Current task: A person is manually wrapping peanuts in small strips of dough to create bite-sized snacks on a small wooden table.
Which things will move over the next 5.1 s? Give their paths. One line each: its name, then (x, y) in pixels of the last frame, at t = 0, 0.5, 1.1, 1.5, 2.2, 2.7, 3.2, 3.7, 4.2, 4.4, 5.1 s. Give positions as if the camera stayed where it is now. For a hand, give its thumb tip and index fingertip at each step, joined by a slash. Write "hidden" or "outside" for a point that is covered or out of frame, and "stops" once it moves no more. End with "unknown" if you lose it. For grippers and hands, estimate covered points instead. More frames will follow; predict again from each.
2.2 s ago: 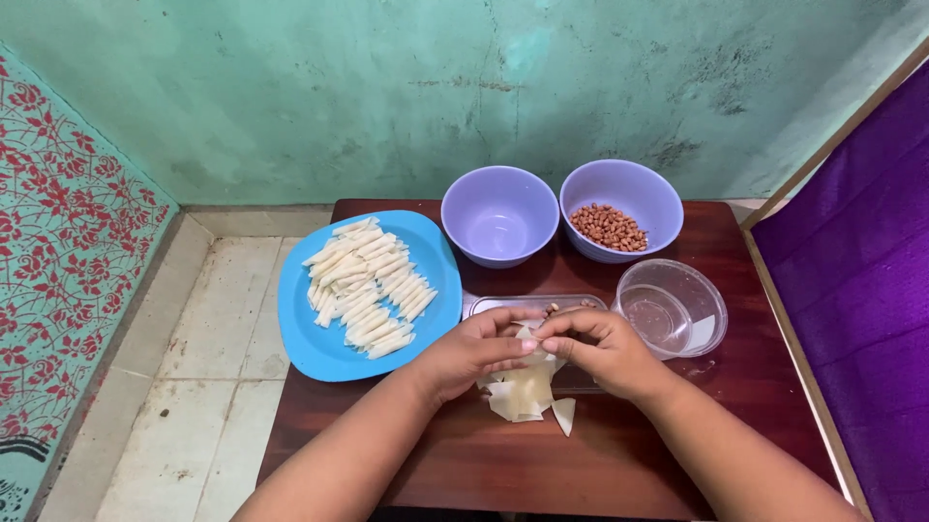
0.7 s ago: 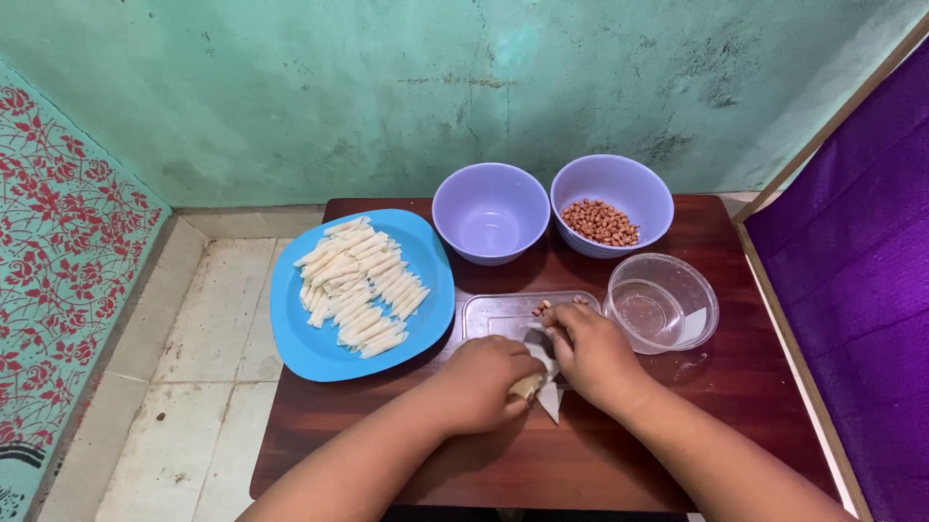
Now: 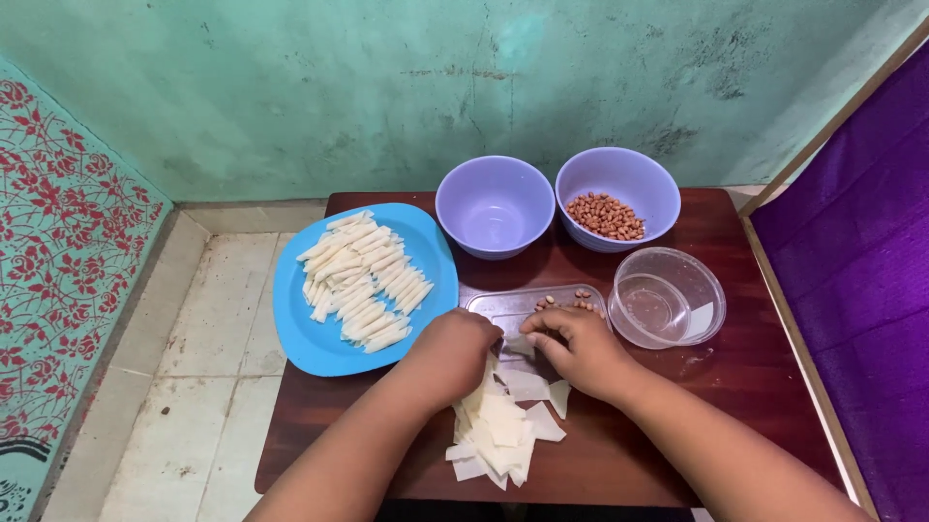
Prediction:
thin dough piece: (525, 384) (525, 384) (516, 382) (527, 329) (524, 331) (521, 331) (508, 325) (508, 325) hidden hidden hidden
thin dough piece: hidden hidden hidden hidden hidden hidden (496, 372) (499, 370) (518, 328) (521, 327) (514, 332)
left hand: (483, 349)/(491, 346) (492, 325)/(501, 311) (502, 319)/(509, 310) (520, 335)/(524, 314) (506, 333)/(517, 320) (504, 331)/(509, 316) (485, 336)/(490, 332) (486, 345)/(489, 349) (510, 335)/(519, 311) (506, 336)/(519, 313) (473, 344)/(479, 341)
right hand: (535, 338)/(525, 336) (539, 330)/(524, 314) (530, 381)/(534, 375) (535, 347)/(535, 317) (538, 327)/(537, 306) (533, 327)/(534, 309) (504, 362)/(504, 356) (508, 358)/(509, 350) (534, 337)/(524, 326) (540, 326)/(534, 302) (524, 328)/(520, 311)

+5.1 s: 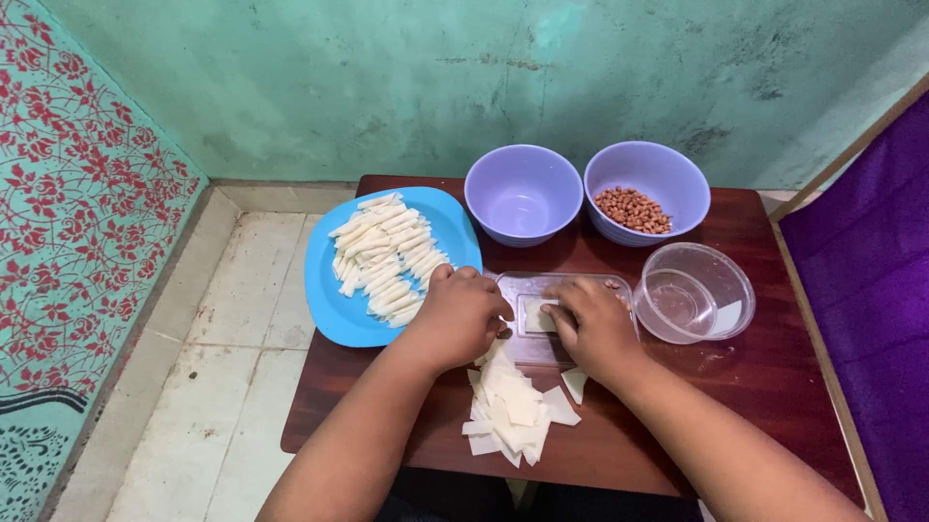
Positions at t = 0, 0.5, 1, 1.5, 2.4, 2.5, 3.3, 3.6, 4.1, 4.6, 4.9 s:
thin dough piece: hidden (507, 359) (540, 316) (548, 315) (543, 316) (543, 316) (543, 316) (543, 316) hidden hidden hidden
thin dough piece: (560, 407) (560, 407) (560, 407) (560, 407) (560, 407) (560, 407) (560, 414) (545, 346) (549, 317) stops
left hand: (498, 323)/(504, 321) (486, 340)/(496, 344) (529, 318)/(534, 310) (533, 320)/(526, 320) (532, 361)/(532, 359) (532, 363)/(532, 360) (525, 362)/(534, 351) (545, 365)/(553, 335) (543, 325)/(538, 318) (531, 318)/(524, 317) (532, 313)/(522, 320)
right hand: (549, 311)/(546, 294) (521, 351)/(520, 344) (558, 329)/(552, 324) (557, 314)/(557, 294) (550, 409)/(560, 403) (550, 407)/(561, 402) (561, 404)/(565, 398) (561, 360)/(561, 355) (566, 326)/(565, 299) (558, 321)/(557, 274) (556, 318)/(564, 268)

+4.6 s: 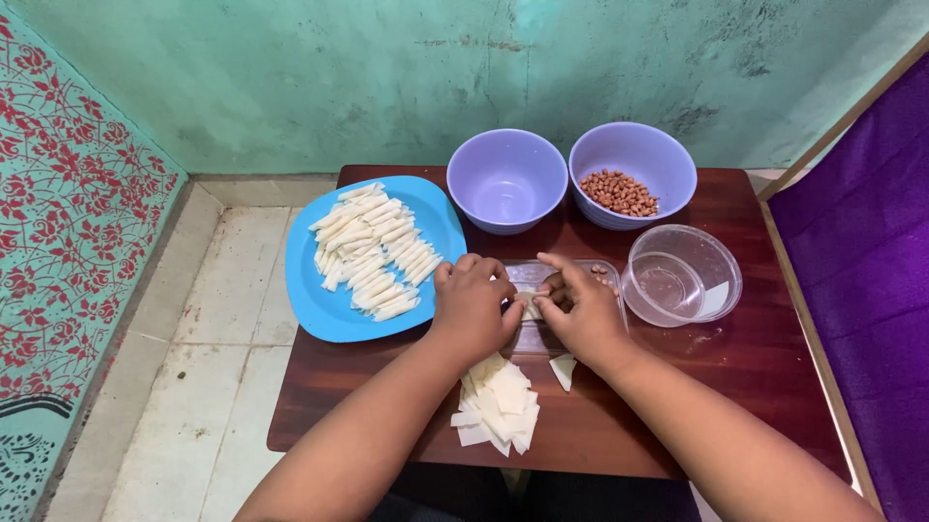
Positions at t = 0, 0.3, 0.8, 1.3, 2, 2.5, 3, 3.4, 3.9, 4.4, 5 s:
thin dough piece: hidden hidden hidden (475, 333) (522, 297) (535, 302) (531, 306) stops
left hand: (518, 302)/(510, 301) (518, 297)/(508, 304) (508, 293)/(500, 289) (464, 323)/(480, 321) (514, 313)/(522, 284) (513, 331)/(528, 289) (523, 321)/(533, 285) (513, 302)/(521, 269) (513, 308)/(520, 309) (511, 308)/(514, 295) (506, 306)/(509, 291)
right hand: (545, 304)/(542, 256) (543, 301)/(550, 251) (535, 300)/(533, 271) (520, 317)/(520, 311) (539, 309)/(536, 299) (548, 306)/(552, 267) (543, 311)/(546, 261) (540, 304)/(545, 255) (540, 306)/(536, 263) (548, 306)/(539, 266) (548, 308)/(540, 268)

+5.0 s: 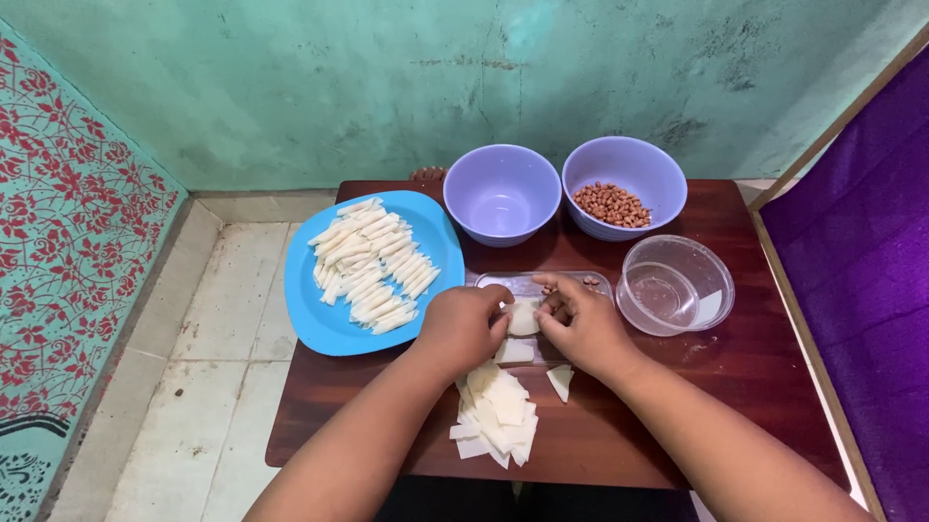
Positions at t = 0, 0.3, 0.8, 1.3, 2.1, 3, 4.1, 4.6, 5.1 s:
thin dough piece: (515, 351) (515, 351) (510, 342) (520, 302) (524, 309) (521, 316) (528, 308) hidden hidden
thin dough piece: hidden hidden hidden (487, 348) hidden hidden (493, 353) (528, 318) (524, 313)
left hand: (503, 318)/(506, 303) (500, 315)/(503, 292) (513, 325)/(518, 307) (514, 317)/(520, 282) (511, 308)/(517, 286) (509, 306)/(515, 284) (506, 315)/(511, 310) (514, 325)/(520, 312) (513, 311)/(515, 304)
right hand: (545, 319)/(536, 280) (537, 311)/(535, 282) (528, 345)/(526, 345) (536, 314)/(526, 305) (544, 310)/(542, 298) (538, 313)/(536, 294) (513, 352)/(509, 345) (535, 326)/(525, 292) (539, 316)/(532, 292)

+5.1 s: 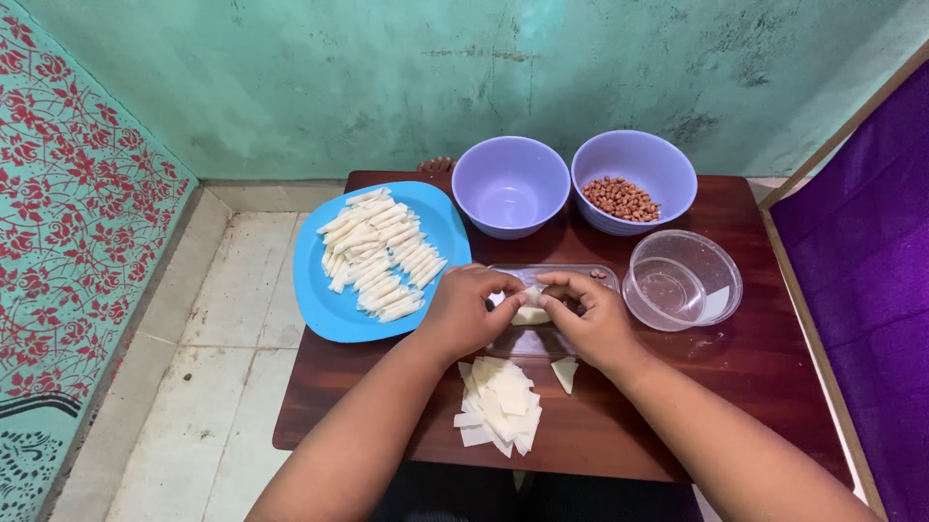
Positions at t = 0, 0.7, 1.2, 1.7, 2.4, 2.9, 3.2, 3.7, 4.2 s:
triangular dough piece: (565, 373) (565, 373) (562, 377) (540, 334) (528, 301) (529, 304) (535, 301) (531, 303) (536, 294)
left hand: (519, 299)/(521, 292) (520, 304)/(525, 289) (517, 320)/(523, 317) (522, 314)/(524, 303) (517, 299)/(521, 290) (530, 318)/(526, 299) (524, 308)/(527, 298) (531, 318)/(530, 296) (516, 293)/(517, 289)
right hand: (545, 305)/(538, 281) (548, 313)/(544, 281) (564, 364)/(555, 365) (547, 337)/(545, 336) (539, 313)/(530, 308) (544, 308)/(536, 300) (544, 307)/(534, 302) (544, 307)/(536, 303) (555, 299)/(549, 295)

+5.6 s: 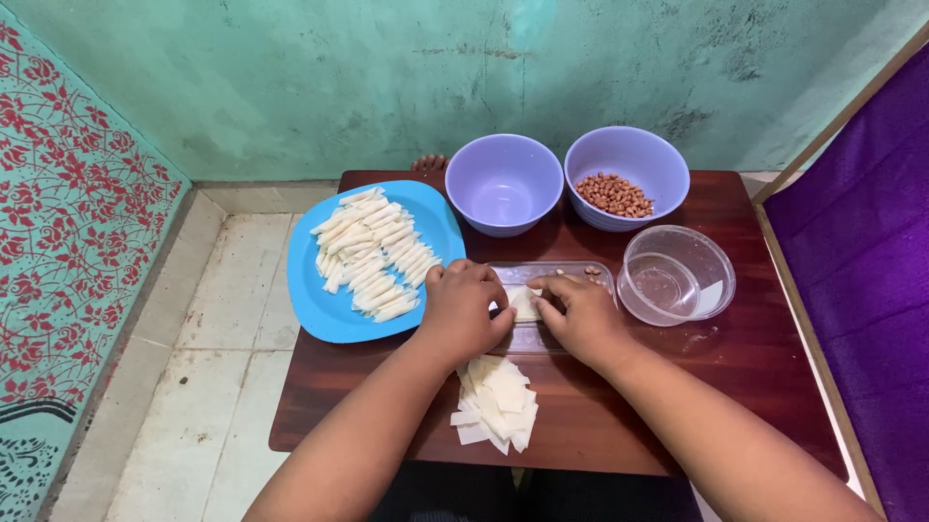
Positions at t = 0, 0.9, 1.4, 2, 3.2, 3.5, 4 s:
thin dough piece: hidden (503, 378) (525, 300) (528, 297) (528, 300) stops
left hand: (508, 310)/(501, 312) (502, 289)/(511, 285) (523, 304)/(521, 284) (515, 306)/(518, 296) (518, 300)/(512, 297) (514, 300)/(507, 304) (507, 297)/(504, 303)
right hand: (539, 305)/(531, 288) (509, 386)/(513, 377) (539, 303)/(534, 301) (539, 302)/(535, 299) (544, 296)/(540, 298) (541, 305)/(539, 297) (540, 302)/(542, 306)

